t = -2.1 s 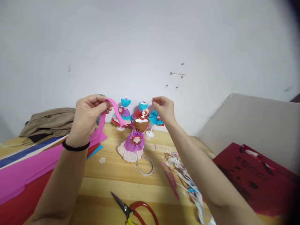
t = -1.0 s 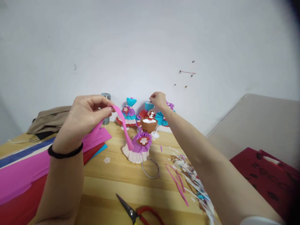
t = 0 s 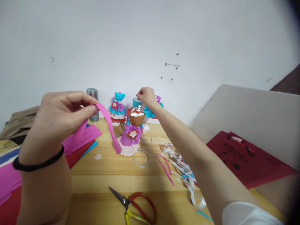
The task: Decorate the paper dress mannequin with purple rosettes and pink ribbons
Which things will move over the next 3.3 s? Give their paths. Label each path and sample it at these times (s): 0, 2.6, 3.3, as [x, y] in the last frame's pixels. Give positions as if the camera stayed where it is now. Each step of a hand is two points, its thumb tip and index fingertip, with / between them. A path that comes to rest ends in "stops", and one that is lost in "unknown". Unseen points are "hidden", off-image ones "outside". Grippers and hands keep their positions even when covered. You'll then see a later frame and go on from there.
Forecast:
pink crepe paper strip: [98, 105] [108, 111] [105, 113]
mannequin with blue bodice and red, purple and blue tiered skirt: [135, 108] [156, 130] [150, 133]
left hand: [98, 107]/[99, 108] [105, 111]/[106, 110] [103, 112]/[106, 114]
right hand: [138, 95]/[137, 96] [163, 105]/[162, 106] [148, 104]/[145, 102]

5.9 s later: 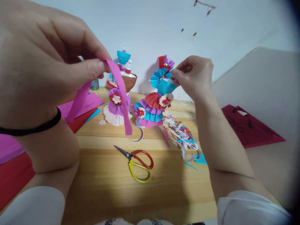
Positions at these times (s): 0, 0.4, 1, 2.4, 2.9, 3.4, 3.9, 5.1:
pink crepe paper strip: hidden hidden [130, 148] [151, 108] [154, 117] [157, 116] [157, 110] [129, 61]
mannequin with blue bodice and red, purple and blue tiered skirt: [157, 102] [158, 102] [160, 101] [164, 102] stops
right hand: [172, 71]/[171, 71] [175, 73]/[175, 73] [178, 72]/[179, 73] [158, 115]/[151, 110] [177, 108]/[173, 110] [184, 93]/[182, 98] [183, 94]/[179, 90] [144, 63]/[145, 65]

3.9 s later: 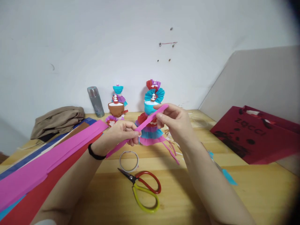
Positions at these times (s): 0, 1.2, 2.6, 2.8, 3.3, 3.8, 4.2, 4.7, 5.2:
pink crepe paper strip: [139, 129] [116, 96] [113, 109] [112, 110] [112, 110] [106, 101] [115, 134] [126, 134] [130, 132]
left hand: [144, 134]/[138, 138] [106, 97]/[107, 101] [110, 108]/[107, 110] [109, 108]/[109, 110] [110, 112]/[110, 112] [91, 104]/[99, 106] [109, 139]/[114, 144] [118, 128]/[123, 132] [122, 131]/[124, 136]
right hand: [154, 113]/[154, 109] [124, 96]/[127, 97] [117, 108]/[111, 109] [118, 106]/[111, 108] [119, 106]/[111, 109] [129, 108]/[125, 105] [127, 139]/[129, 112] [146, 151]/[134, 149] [149, 137]/[148, 141]

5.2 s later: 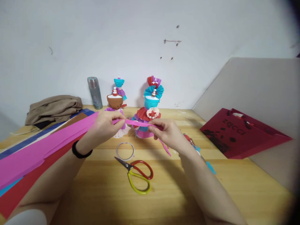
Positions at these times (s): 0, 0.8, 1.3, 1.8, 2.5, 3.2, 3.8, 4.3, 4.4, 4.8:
pink crepe paper strip: [131, 122] [131, 127] [127, 122] [124, 119] [133, 127] [135, 130] [136, 133] [137, 131] [136, 130] [134, 135]
scissors with red and yellow handles: [131, 168] [131, 168] [132, 169] [160, 151] [151, 145] [152, 142] [153, 137] [154, 135] [153, 136] [148, 144]
left hand: [124, 121]/[125, 126] [132, 130]/[134, 132] [125, 125]/[127, 130] [123, 121]/[125, 123] [133, 129]/[132, 134] [137, 133]/[138, 136] [139, 132]/[138, 136] [139, 133]/[138, 138] [139, 133]/[137, 138] [139, 134]/[134, 138]
right hand: [148, 128]/[147, 132] [164, 128]/[164, 129] [146, 181]/[129, 170] [165, 152]/[146, 151] [160, 152]/[144, 148] [159, 147]/[144, 145] [163, 138]/[144, 141] [163, 133]/[145, 138] [161, 136]/[144, 140] [149, 150]/[141, 146]

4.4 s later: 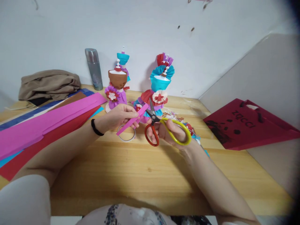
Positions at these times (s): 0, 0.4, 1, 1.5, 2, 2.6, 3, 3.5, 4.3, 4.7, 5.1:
pink crepe paper strip: [139, 113] [136, 119] [133, 108] [134, 113] [143, 117] [141, 119] [143, 126] [145, 123] [148, 131] [153, 134] [150, 123]
scissors with red and yellow handles: [157, 121] [151, 128] [141, 156] stops
left hand: [142, 116]/[139, 122] [141, 117]/[136, 122] [133, 111]/[130, 117] [130, 114]/[127, 119] [135, 120]/[128, 124] [137, 120]/[135, 124] [144, 128]/[141, 132] [136, 124]/[129, 127] [134, 131]/[134, 130] [149, 138]/[150, 139] [149, 125]/[148, 129]
right hand: [168, 121]/[147, 124] [152, 134]/[143, 130] [146, 165]/[138, 155] [149, 124]/[143, 123] [169, 115]/[172, 116] [168, 115]/[167, 115] [146, 127]/[144, 126] [158, 124]/[157, 123] [160, 130]/[160, 127] [160, 131]/[157, 129] [159, 116]/[153, 120]

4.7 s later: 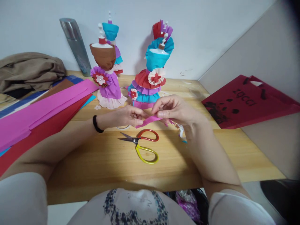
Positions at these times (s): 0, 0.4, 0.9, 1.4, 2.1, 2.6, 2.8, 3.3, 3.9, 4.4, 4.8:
pink crepe paper strip: [149, 120] [144, 108] [142, 106] [141, 111] [144, 114] [141, 115] [140, 116] [140, 113] [139, 105] stops
left hand: [145, 124]/[146, 125] [143, 111]/[143, 114] [143, 105]/[141, 110] [142, 108]/[139, 106] [143, 111]/[140, 104] [139, 105]/[137, 110] [138, 102]/[136, 109] [136, 97]/[133, 104] [140, 107]/[137, 110] [139, 108]/[137, 111] [140, 106]/[140, 105]
right hand: [156, 116]/[152, 114] [155, 98]/[148, 105] [142, 107]/[144, 106] [139, 109]/[142, 109] [140, 109]/[142, 110] [137, 110]/[140, 112] [138, 108]/[139, 112] [135, 113]/[138, 114] [135, 110]/[140, 113] [135, 110]/[139, 113] [141, 108]/[139, 110]

